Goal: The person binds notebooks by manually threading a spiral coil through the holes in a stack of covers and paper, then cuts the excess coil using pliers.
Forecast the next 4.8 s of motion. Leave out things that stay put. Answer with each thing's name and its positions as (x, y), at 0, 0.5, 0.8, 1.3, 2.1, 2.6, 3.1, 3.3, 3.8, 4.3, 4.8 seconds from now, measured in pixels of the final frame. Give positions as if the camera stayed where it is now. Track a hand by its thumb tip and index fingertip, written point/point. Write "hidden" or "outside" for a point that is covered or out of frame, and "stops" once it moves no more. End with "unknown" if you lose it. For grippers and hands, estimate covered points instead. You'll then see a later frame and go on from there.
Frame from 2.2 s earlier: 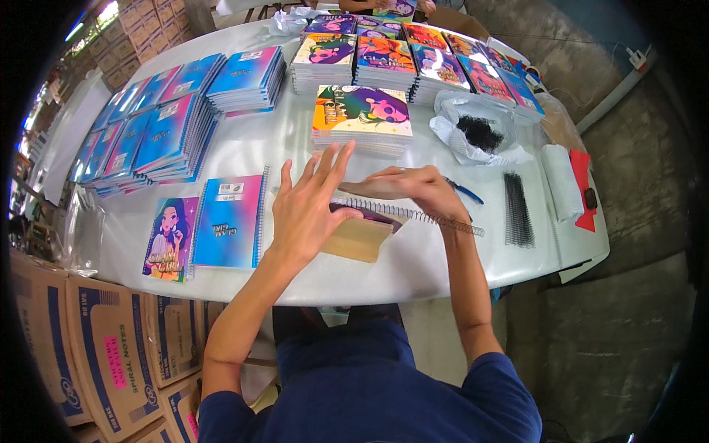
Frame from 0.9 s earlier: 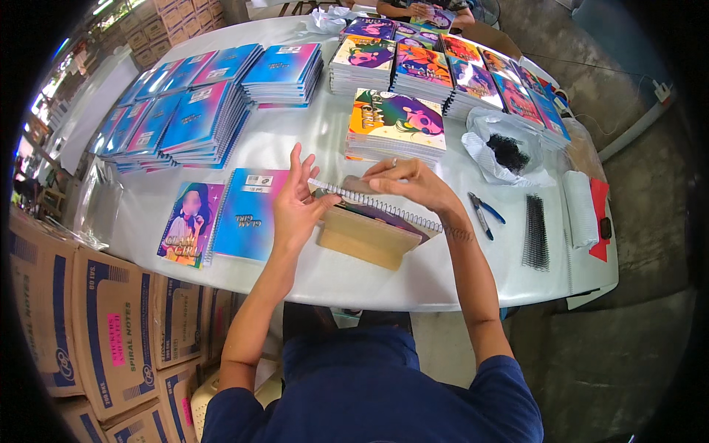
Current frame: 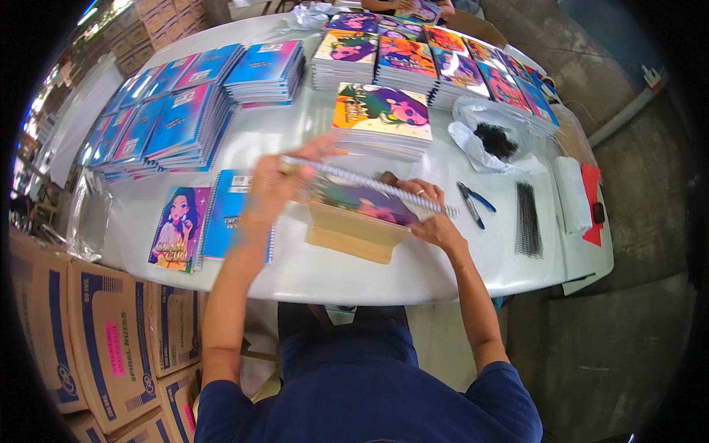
Glam Girl notebook: (360, 196) (350, 191) (349, 190) (333, 188) (240, 208) stops
Glam Girl notebook: (382, 111) (382, 111) (382, 111) (382, 111) (386, 111) (397, 105) (384, 198) (386, 197) (363, 213) stops
black spiral coil: (371, 184) (397, 210) (400, 207) (369, 203) (265, 213) (275, 214) (292, 216) stops
blue-handled pliers: (473, 203) (464, 212) (407, 271) (411, 249) (466, 204) stops
brown rubber pad: (389, 179) (407, 190) stops
left hand: (310, 165)/(319, 138) (381, 251)/(391, 216) (380, 244)/(392, 210) (337, 225)/(351, 188) (264, 246)/(253, 204) (337, 115)/(304, 83) (310, 174)/(329, 149) (319, 175)/(336, 150) (311, 210)/(286, 173) (275, 191)/(243, 156) (417, 228)/(432, 190)
right hand: (404, 213)/(402, 191) (455, 227)/(459, 209) (400, 283)/(405, 252) (420, 253)/(406, 239) (423, 115)/(434, 127) (445, 123)/(455, 126) (437, 229)/(448, 217) (434, 229)/(444, 217) (457, 217)/(465, 195) (511, 192)/(516, 191) (448, 227)/(447, 210)

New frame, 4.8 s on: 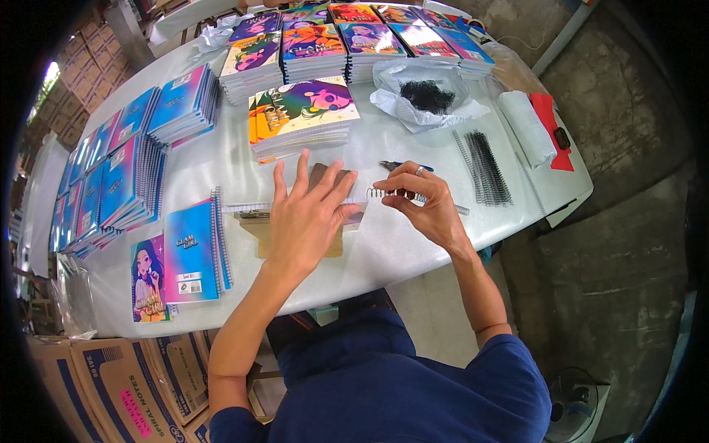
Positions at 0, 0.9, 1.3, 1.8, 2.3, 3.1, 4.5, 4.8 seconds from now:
black spiral coil: (412, 197) (415, 203) (409, 199) (407, 201) (402, 211) (393, 210) (369, 204) (348, 204)
brown rubber pad: (327, 177) (327, 177) (327, 177) (327, 177) (327, 177) (339, 174) (321, 192) (324, 185)
left hand: (353, 213)/(355, 170) (355, 211)/(358, 175) (357, 208)/(357, 174) (354, 211)/(357, 175) (363, 220)/(374, 181) (361, 226)/(363, 170) (318, 218)/(299, 151) (299, 218)/(276, 152)
right hand: (386, 201)/(378, 185) (390, 210)/(377, 197) (388, 210)/(377, 199) (388, 209)/(382, 194) (376, 221)/(379, 205) (353, 186)/(341, 175) (353, 187)/(331, 189) (343, 180)/(317, 186)

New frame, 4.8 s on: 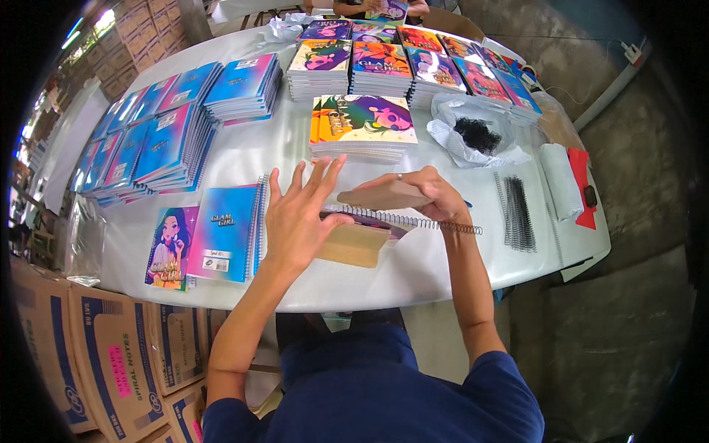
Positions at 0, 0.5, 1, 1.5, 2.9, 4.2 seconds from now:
Glam Girl notebook: (352, 219) (348, 217) (350, 215) (348, 217) (320, 200) (220, 236)
black spiral coil: (401, 219) (381, 215) (372, 212) (361, 212) (365, 206) (260, 228)
blue-handled pliers: (466, 204) (466, 204) (466, 204) (466, 204) (382, 270) (449, 201)
brown rubber pad: (383, 197) (366, 193) (344, 192) (314, 189) (381, 194) (381, 194)
left hand: (346, 223)/(343, 156) (318, 209)/(276, 145) (312, 210)/(270, 158) (304, 206)/(261, 162) (346, 248)/(353, 208) (197, 218)/(196, 200)
right hand: (401, 197)/(373, 197) (386, 186)/(361, 191) (375, 190)/(345, 190) (329, 189)/(320, 187) (383, 278)/(380, 255) (268, 257)/(238, 244)

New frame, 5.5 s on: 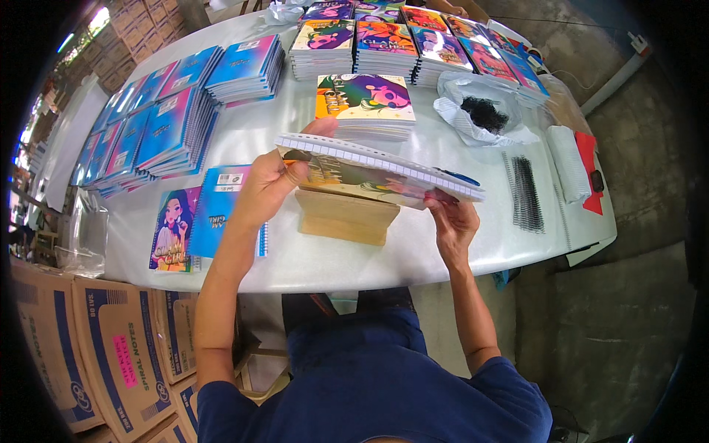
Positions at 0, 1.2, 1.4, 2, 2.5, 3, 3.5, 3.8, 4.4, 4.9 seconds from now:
Glam Girl notebook: (371, 174) (380, 197) (351, 194) (348, 194) (346, 202) (348, 197) (343, 194) (345, 193) (353, 193) (359, 195)
black spiral coil: hidden (495, 168) (449, 200) (452, 203) (467, 207) (453, 212) (459, 211) (432, 206) (439, 201) (423, 204)
brown rubber pad: (389, 172) (389, 172) (389, 172) (389, 172) (389, 172) (389, 172) (389, 172) (384, 164) (430, 186) (406, 188)
left hand: (309, 164)/(328, 131) (373, 197)/(373, 143) (401, 205)/(411, 164) (397, 208)/(412, 175) (392, 223)/(413, 197) (397, 213)/(414, 177) (414, 217)/(429, 175) (415, 221)/(422, 172) (403, 207)/(401, 139) (379, 205)/(379, 137)
right hand: (426, 202)/(432, 192) (480, 162)/(474, 153) (427, 201)/(425, 186) (428, 207)/(422, 196) (428, 221)/(424, 210) (429, 219)/(427, 202) (428, 211)/(424, 205) (391, 191)/(380, 165) (461, 187)/(420, 179) (449, 196)/(407, 185)

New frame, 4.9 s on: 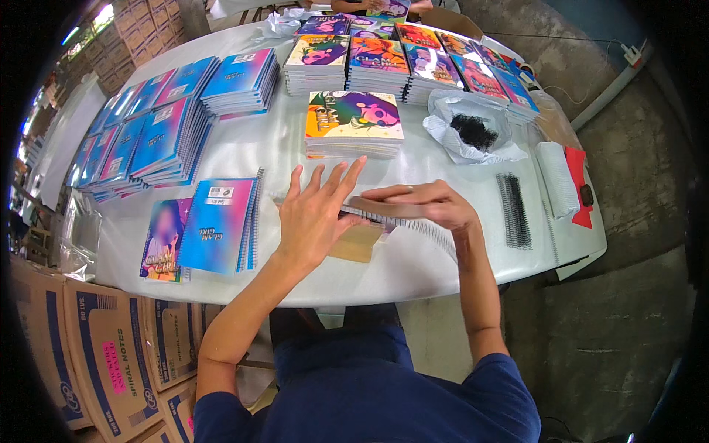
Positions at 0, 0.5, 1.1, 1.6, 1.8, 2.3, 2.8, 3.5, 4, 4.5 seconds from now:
Glam Girl notebook: (343, 214) (337, 209) (334, 213) (338, 210) (341, 212) (345, 212) (329, 196) (331, 202) (324, 205) (221, 228)
black spiral coil: (405, 223) (399, 209) (380, 210) (368, 207) (362, 205) (360, 204) (336, 176) (376, 215) (368, 218) (254, 231)
blue-handled pliers: (447, 199) (447, 199) (447, 199) (447, 199) (447, 199) (447, 199) (447, 199) (393, 276) (385, 272) (437, 206)
brown rubber pad: (388, 207) (365, 189) (347, 189) (337, 186) (331, 185) (324, 175) (363, 173) hidden hidden (367, 187)
left hand: (363, 223)/(363, 157) (342, 215)/(337, 148) (323, 212)/(311, 146) (311, 206)/(261, 156) (307, 205)/(261, 157) (301, 202)/(257, 158) (288, 154)/(298, 139) (362, 255)/(377, 219) (343, 247)/(363, 216) (243, 288)/(245, 243)
right hand: (430, 215)/(390, 204) (412, 191)/(367, 186) (364, 195)/(341, 190) (376, 181)/(342, 183) (362, 187)/(335, 186) (342, 186)/(320, 183) (374, 215)/(367, 187) (387, 284)/(385, 257) (390, 274)/(376, 265) (419, 162)/(419, 156)

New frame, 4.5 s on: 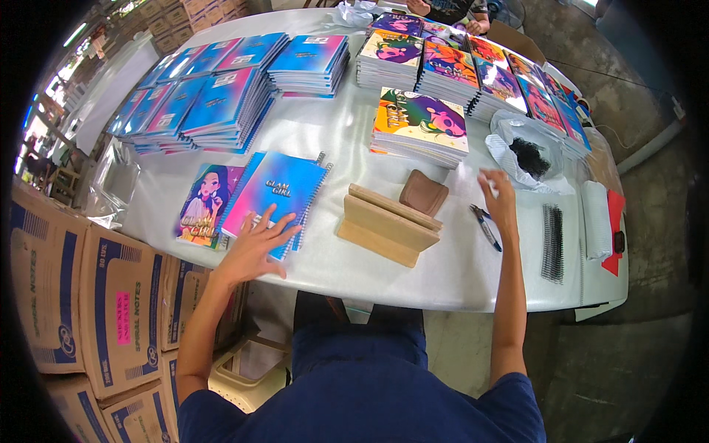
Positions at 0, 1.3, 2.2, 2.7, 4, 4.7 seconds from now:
Glam Girl notebook: (422, 119) (418, 212) (422, 219) (400, 208) (391, 210) (405, 207)
black spiral coil: hidden hidden (539, 221) (491, 226) (479, 246) (475, 233)
brown rubber pad: (423, 193) (423, 193) (423, 193) (423, 193) (441, 190) (465, 214)
left hand: (282, 264)/(296, 221) (372, 188)/(381, 157) (430, 229)/(447, 167) (447, 220)/(463, 182) (448, 246)/(472, 203) (436, 225)/(455, 160)
right hand: (479, 178)/(480, 172) (442, 247)/(447, 234) (537, 202)/(540, 203) (475, 222)/(473, 214) (441, 205)/(435, 189) (489, 217)/(463, 208)

